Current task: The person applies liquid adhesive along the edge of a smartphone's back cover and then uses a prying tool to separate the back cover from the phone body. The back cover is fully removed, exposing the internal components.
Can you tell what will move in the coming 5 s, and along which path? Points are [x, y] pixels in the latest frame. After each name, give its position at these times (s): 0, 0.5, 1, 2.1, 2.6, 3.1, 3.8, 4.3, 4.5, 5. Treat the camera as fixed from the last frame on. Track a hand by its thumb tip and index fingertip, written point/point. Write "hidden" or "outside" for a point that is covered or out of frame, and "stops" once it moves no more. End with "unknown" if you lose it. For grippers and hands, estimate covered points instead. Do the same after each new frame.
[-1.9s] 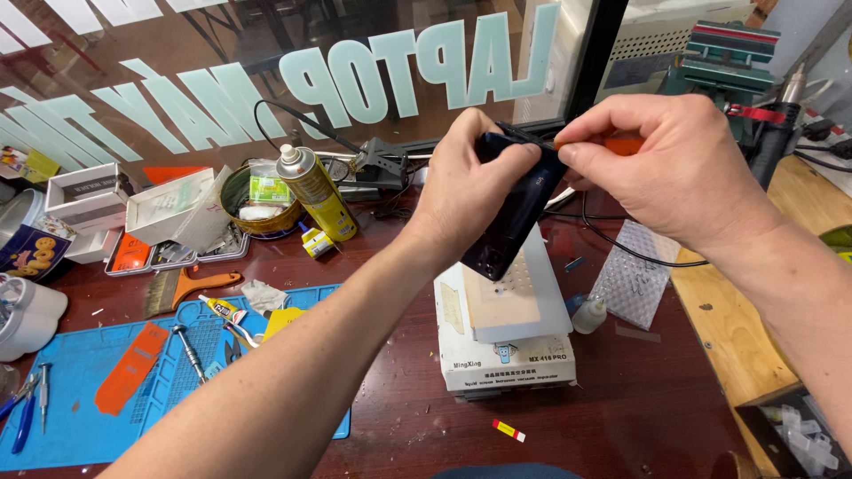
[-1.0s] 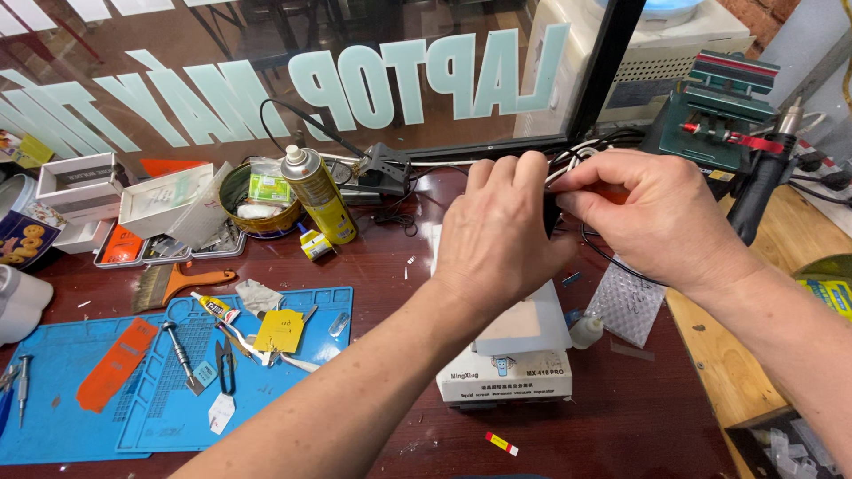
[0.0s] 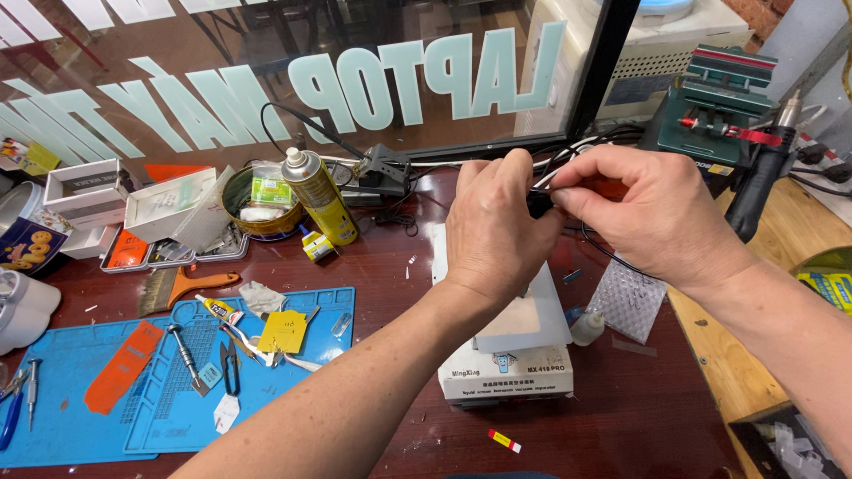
black smartphone body: [537, 213] [536, 231] [533, 242] [531, 240] [527, 240] [523, 241] [493, 218] [486, 242] [479, 247] [495, 266]
dark blue phone back cover: [538, 213] [538, 231] [535, 242] [533, 240] [528, 240] [525, 241] [493, 214] [488, 233] [483, 241] [498, 263]
left hand: [555, 205]/[525, 194] [558, 211]/[527, 194] [559, 223]/[528, 185] [556, 230]/[530, 187] [545, 227]/[528, 184] [539, 228]/[520, 189] [419, 193]/[418, 206] [446, 234]/[425, 197] [442, 217]/[417, 184] [473, 220]/[451, 193]
right hand: [563, 194]/[557, 183] [563, 195]/[554, 189] [562, 197]/[555, 193] [561, 203]/[558, 200] [557, 215]/[554, 210] [559, 214]/[557, 209] [575, 197]/[547, 191] [536, 237]/[523, 239] [521, 251]/[505, 258] [492, 262]/[483, 257]

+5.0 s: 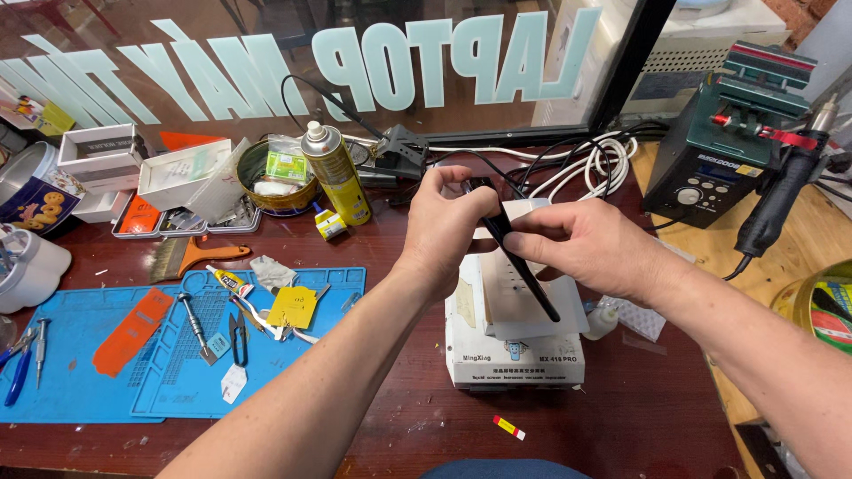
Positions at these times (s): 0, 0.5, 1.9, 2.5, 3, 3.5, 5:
black smartphone body: [513, 250] [519, 240] [511, 236] [510, 235] [511, 219] [511, 237] [497, 235]
dark blue phone back cover: [516, 247] [523, 236] [517, 230] [517, 229] [517, 216] [513, 234] [504, 230]
left hand: [494, 203]/[471, 175] [517, 207]/[469, 149] [511, 203]/[496, 172] [508, 204]/[483, 171] [527, 222]/[485, 199] [515, 219]/[494, 189] [509, 228]/[488, 201]
right hand: [511, 245]/[501, 242] [525, 229]/[529, 232] [521, 248]/[508, 241] [522, 250]/[517, 241] [524, 239]/[509, 249] [523, 243]/[509, 223] [513, 249]/[504, 244]

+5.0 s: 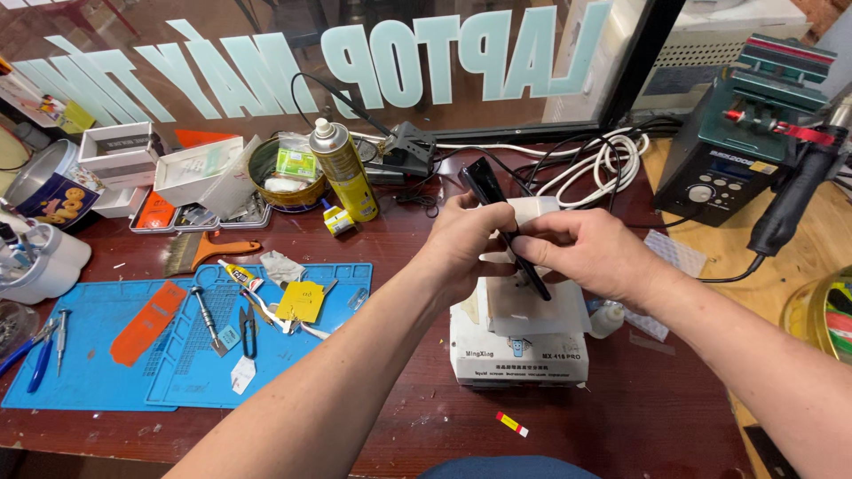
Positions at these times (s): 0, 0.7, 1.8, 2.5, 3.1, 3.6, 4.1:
left hand: [517, 224]/[497, 197] [523, 219]/[514, 206] [521, 223]/[509, 208] [519, 219]/[515, 213] stops
right hand: [521, 245]/[512, 241] [536, 250]/[521, 246] [537, 266]/[521, 260] [533, 255]/[532, 264] [539, 258]/[547, 264] [538, 258]/[543, 260] [541, 258]/[535, 261]

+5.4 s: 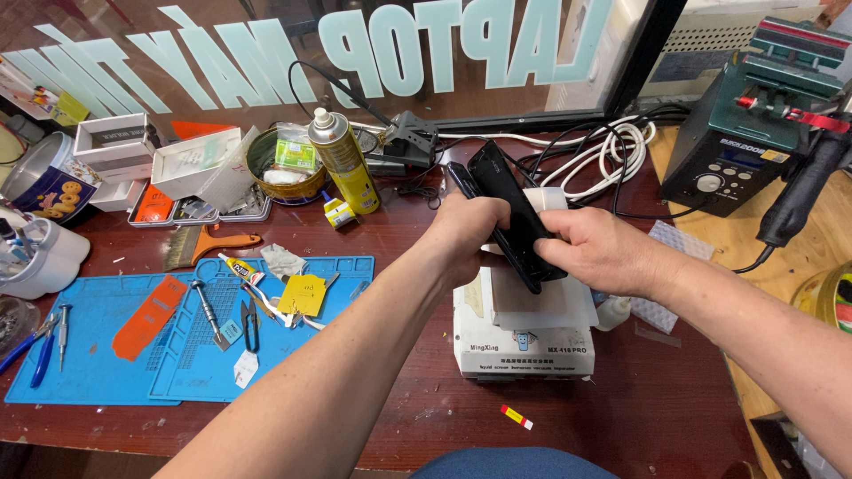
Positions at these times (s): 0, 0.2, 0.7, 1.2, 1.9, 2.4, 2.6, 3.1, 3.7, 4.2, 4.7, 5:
dark blue phone back cover: [518, 213] [516, 213] [511, 212] [529, 210] [543, 206] [552, 204] [557, 205] [558, 202] [561, 202] stops
right hand: [540, 249]/[536, 252] [543, 244]/[533, 250] [537, 247]/[528, 229] [525, 231]/[516, 239] [537, 223]/[532, 234] [546, 221]/[533, 228] [551, 220]/[532, 224] [555, 217]/[537, 222] [557, 216]/[544, 227] [559, 214]/[542, 224] [563, 212]/[547, 223] [565, 211]/[551, 223]

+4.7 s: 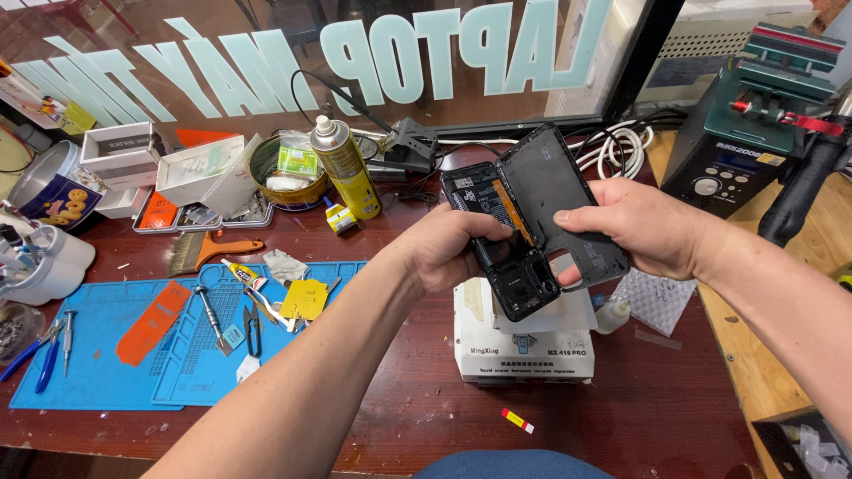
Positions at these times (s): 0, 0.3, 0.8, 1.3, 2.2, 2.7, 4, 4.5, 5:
black smartphone body: [501, 241] [499, 241] [499, 240] [500, 240] [490, 235] [445, 223] [515, 267] stops
dark blue phone back cover: [562, 208] [562, 207] [566, 204] [573, 202] [623, 219] [641, 229] [689, 195] [518, 191] [453, 253]
thin black adhesive strip: hidden hidden hidden hidden [540, 216] [535, 238] hidden [568, 151] [489, 164]
left hand: [504, 229]/[512, 215] [504, 230]/[515, 212] [500, 228]/[516, 213] [496, 225]/[516, 215] [485, 208]/[502, 206] [441, 193]/[453, 192] [526, 249]/[487, 218] [568, 170]/[517, 117] [376, 190]/[435, 191]
right hand: [559, 217]/[543, 227] [561, 216]/[547, 228] [565, 213]/[545, 226] [573, 207]/[550, 218] [625, 222]/[605, 234] [651, 234]/[639, 240] [691, 192]/[663, 213] [581, 170]/[574, 147] [412, 167]/[408, 166]

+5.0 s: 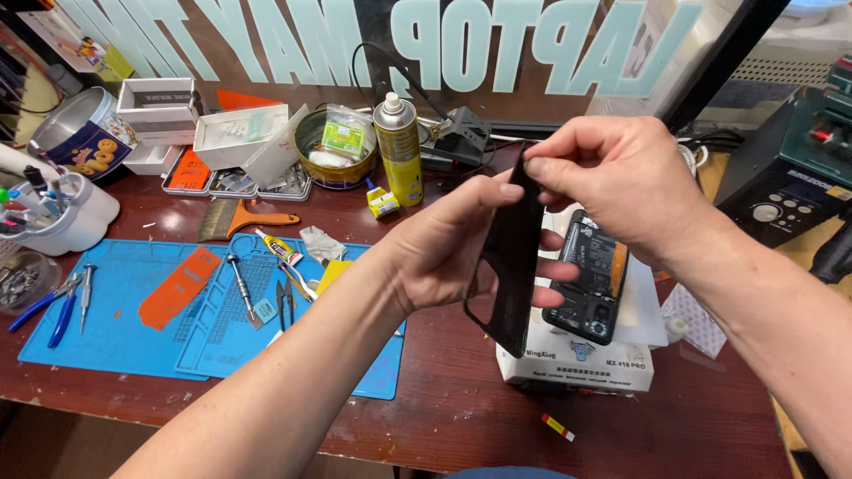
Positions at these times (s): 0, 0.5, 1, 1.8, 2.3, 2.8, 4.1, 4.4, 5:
black smartphone body: [588, 277] [588, 277] [588, 277] [588, 277] [588, 277] [588, 277] [619, 286] stops
dark blue phone back cover: [509, 253] [440, 231] [404, 268] [439, 273] stops
thin black adhesive strip: [592, 165] [516, 172] [456, 177] [443, 276] [457, 288] [502, 317] hidden hidden hidden
left hand: [515, 187]/[556, 191] [378, 162]/[450, 178] [351, 223]/[397, 228] [439, 273]/[457, 281] [456, 291]/[461, 294] [493, 305]/[496, 307] [426, 354]/[427, 351] [386, 376]/[377, 371] [608, 328]/[598, 342]
right hand: [533, 164]/[525, 163] [436, 131]/[435, 136] [472, 176]/[469, 175] [445, 273]/[444, 269] [458, 298]/[459, 288] [496, 327]/[502, 322] [668, 280]/[659, 243] [637, 307]/[633, 230] [650, 260]/[641, 223]

